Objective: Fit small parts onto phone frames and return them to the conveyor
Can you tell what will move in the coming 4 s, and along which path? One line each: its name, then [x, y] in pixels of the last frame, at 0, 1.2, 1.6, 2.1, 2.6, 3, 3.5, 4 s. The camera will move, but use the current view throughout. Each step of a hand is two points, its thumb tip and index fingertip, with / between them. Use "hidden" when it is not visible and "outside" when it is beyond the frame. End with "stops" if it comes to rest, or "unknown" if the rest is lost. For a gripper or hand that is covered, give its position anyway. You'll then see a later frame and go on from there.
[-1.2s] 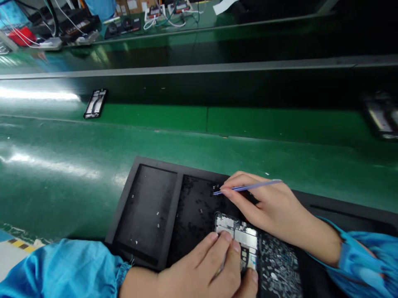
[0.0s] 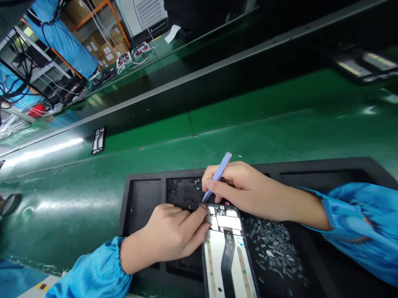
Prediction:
purple tweezers: [217, 176] [224, 175] [224, 177] [225, 177] [234, 156] [269, 115] [372, 123] [320, 181]
phone frame with black flex cable: [226, 252] [229, 251] [229, 254] [229, 254] [229, 256] [235, 268] [181, 138] [179, 94]
left hand: [206, 225]/[206, 209] [227, 260]/[221, 214] [227, 262]/[224, 216] [228, 263]/[225, 219] [230, 263]/[228, 208] outside/[210, 229] [187, 157]/[149, 113] unknown
right hand: [206, 182]/[210, 194] [218, 181]/[212, 184] [218, 184]/[215, 189] [219, 182]/[216, 187] [222, 160]/[218, 165] [249, 115]/[240, 124] [291, 136]/[282, 133] [289, 184]/[282, 187]

